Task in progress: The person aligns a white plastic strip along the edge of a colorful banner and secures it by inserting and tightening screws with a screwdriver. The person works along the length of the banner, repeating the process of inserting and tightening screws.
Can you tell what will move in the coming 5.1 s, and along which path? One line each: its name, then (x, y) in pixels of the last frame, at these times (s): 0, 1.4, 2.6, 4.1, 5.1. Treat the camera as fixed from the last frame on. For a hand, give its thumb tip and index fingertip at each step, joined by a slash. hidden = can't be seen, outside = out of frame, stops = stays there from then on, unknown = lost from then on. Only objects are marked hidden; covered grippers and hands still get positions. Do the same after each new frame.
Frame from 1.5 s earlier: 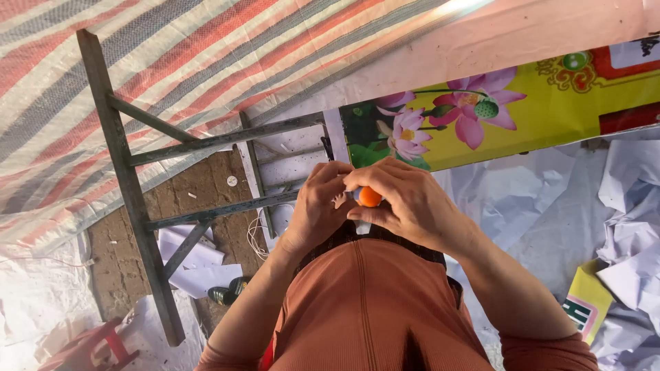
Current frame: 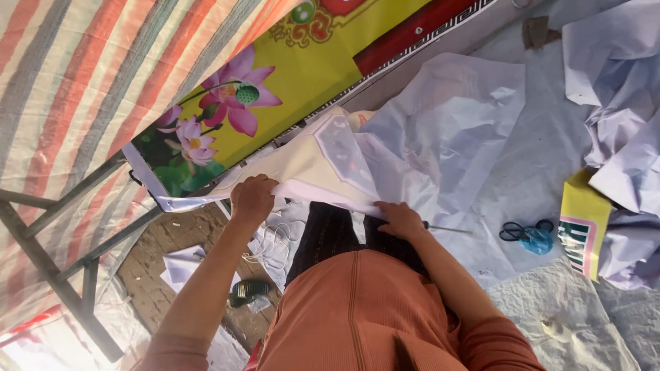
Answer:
blue and orange screwdriver: (431, 227) (567, 67) outside outside outside
white plastic banner strip: (320, 180) (412, 88) outside (468, 3) (467, 4)
left hand: (270, 194)/(275, 189) (363, 107)/(365, 110) (462, 17)/(459, 25) (418, 44)/(376, 45) (415, 37)/(395, 24)
right hand: (380, 231)/(376, 204) (469, 97)/(475, 90) outside outside outside

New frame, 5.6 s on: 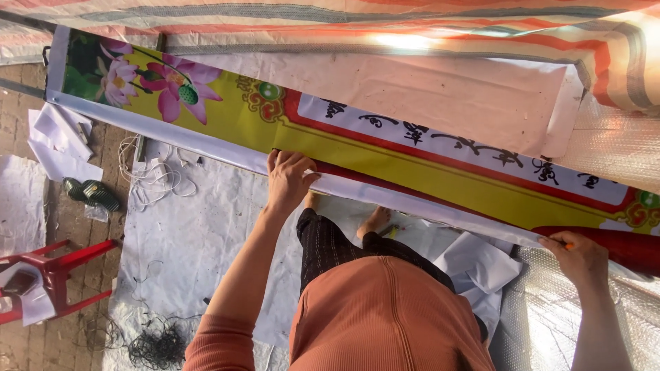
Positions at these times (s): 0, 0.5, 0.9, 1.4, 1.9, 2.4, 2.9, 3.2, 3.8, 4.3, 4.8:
blue and orange screwdriver: (568, 245) (587, 235) (357, 173) (325, 165) (311, 163) (321, 168) (310, 158) (320, 164) (335, 175) (307, 165) (317, 167)
white plastic banner strip: (366, 195) (341, 187) (261, 156) (254, 153) (253, 153) (253, 154) (254, 154) (254, 154) (253, 154) (251, 167) (250, 174)
left hand: (319, 176)/(312, 171) (319, 173)/(303, 175) (318, 173)/(307, 174) (314, 169)/(302, 175) (311, 166)/(300, 175) (309, 166)/(301, 176) (305, 163)/(303, 174) (305, 164)/(303, 174) (305, 165)/(303, 174) (297, 186)/(299, 193) (297, 192)/(291, 200)
right hand: (539, 237)/(549, 245) (559, 223)/(570, 214) (377, 175)/(380, 174) (344, 165)/(344, 163) (321, 166)/(320, 164) (323, 170)/(351, 164) (332, 178)/(315, 152) (338, 172)/(330, 156) (332, 185)/(362, 158) (309, 170)/(321, 154) (333, 161)/(337, 156)

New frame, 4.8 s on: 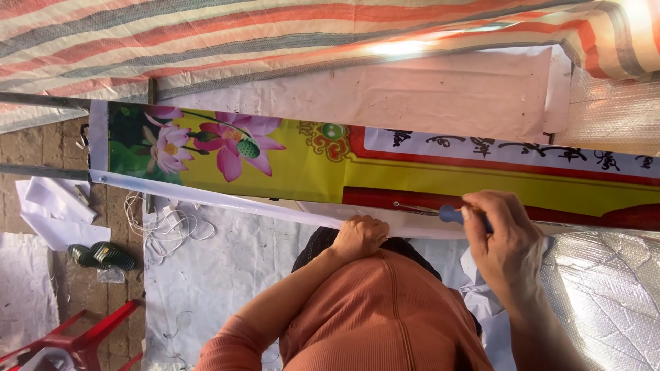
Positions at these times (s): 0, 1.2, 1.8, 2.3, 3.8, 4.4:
blue and orange screwdriver: (449, 213) (448, 229) (507, 238) (526, 249) (470, 313) hidden
white plastic banner strip: (325, 218) (327, 213) (324, 204) (325, 205) (306, 202) (314, 204)
left hand: (377, 227)/(374, 237) (390, 225)/(386, 219) (381, 198)/(388, 201) (388, 202)/(395, 203) (393, 203)/(391, 198) (405, 204)/(400, 198)
right hand: (469, 205)/(471, 199) (463, 245)/(448, 222) (524, 249)/(528, 234) (541, 262)/(559, 247) (449, 244)/(452, 227) (407, 215)/(415, 215)

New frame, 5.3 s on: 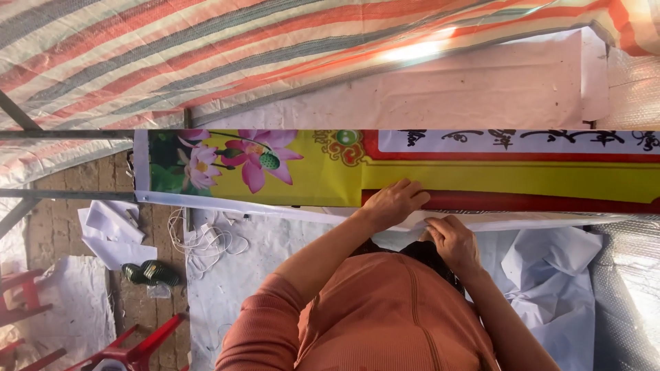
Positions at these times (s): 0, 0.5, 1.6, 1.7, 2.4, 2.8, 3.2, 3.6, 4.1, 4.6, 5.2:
white plastic banner strip: (412, 221) (419, 224) (415, 216) (416, 216) (426, 213) (419, 210) (416, 216) (421, 226) (418, 223) (426, 218) (424, 215)
left hand: (421, 202)/(418, 201) (420, 205)/(415, 199) (408, 200)/(410, 202) (408, 200)/(410, 202) (411, 205)/(412, 204) (406, 206)/(412, 205) (409, 205)/(415, 202) (407, 202)/(410, 200) (413, 201)/(408, 198) (422, 208)/(409, 200) (413, 206)/(407, 198)
right hand: (425, 227)/(426, 223) (421, 237)/(426, 239) (429, 214)/(433, 216) (430, 214)/(432, 216) (442, 215)/(450, 217) (440, 209)/(443, 214) (444, 215)/(451, 217) (445, 235)/(451, 236) (449, 222)/(457, 226) (452, 213)/(464, 203) (454, 210)/(466, 201)

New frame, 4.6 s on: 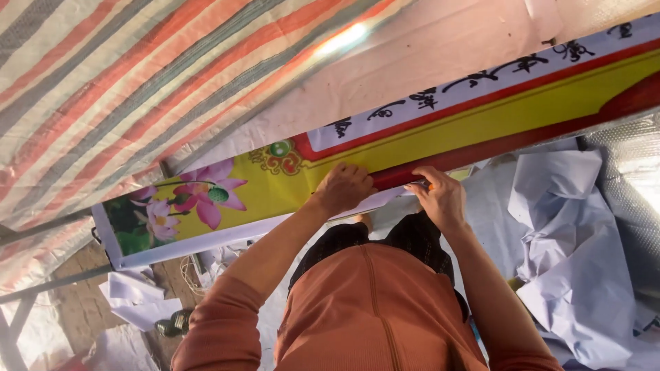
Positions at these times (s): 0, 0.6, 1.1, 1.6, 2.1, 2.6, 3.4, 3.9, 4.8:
white plastic banner strip: (384, 198) (380, 197) (384, 196) (384, 196) (380, 199) (381, 197) (370, 197) (290, 215) (280, 219)
left hand: (377, 189)/(363, 186) (369, 191)/(361, 185) (377, 186)/(364, 186) (365, 181)/(366, 188) (362, 182)/(364, 182) (368, 187)/(369, 181) (342, 192)/(338, 202) (340, 194)/(341, 202) (338, 199)/(338, 207)
right hand: (407, 185)/(414, 172) (406, 182)/(414, 169) (406, 186)/(415, 171) (407, 186)/(416, 171) (409, 187)/(419, 178) (410, 185)/(419, 179) (409, 186)/(420, 181) (360, 191)/(376, 187) (367, 186)/(384, 189)

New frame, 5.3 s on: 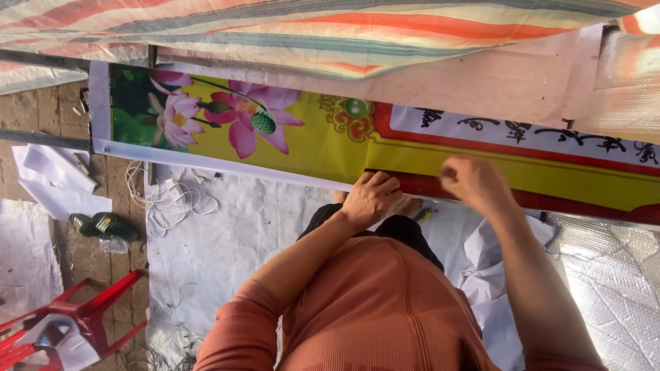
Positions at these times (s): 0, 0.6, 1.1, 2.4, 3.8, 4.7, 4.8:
white plastic banner strip: (335, 185) (415, 199) (416, 199) (448, 207) (361, 186) (349, 197) (349, 198)
left hand: (405, 194)/(397, 196) (402, 195)/(396, 201) (404, 182)/(394, 188) (408, 185)/(404, 192) (284, 186)/(265, 162) (241, 181)/(218, 163) (242, 182)/(219, 162)
right hand: (444, 182)/(448, 179) (428, 210)/(433, 206) (434, 200)/(443, 197) (529, 226)/(547, 229) (434, 194)/(442, 192) (433, 214)/(440, 212) (431, 217)/(441, 217)

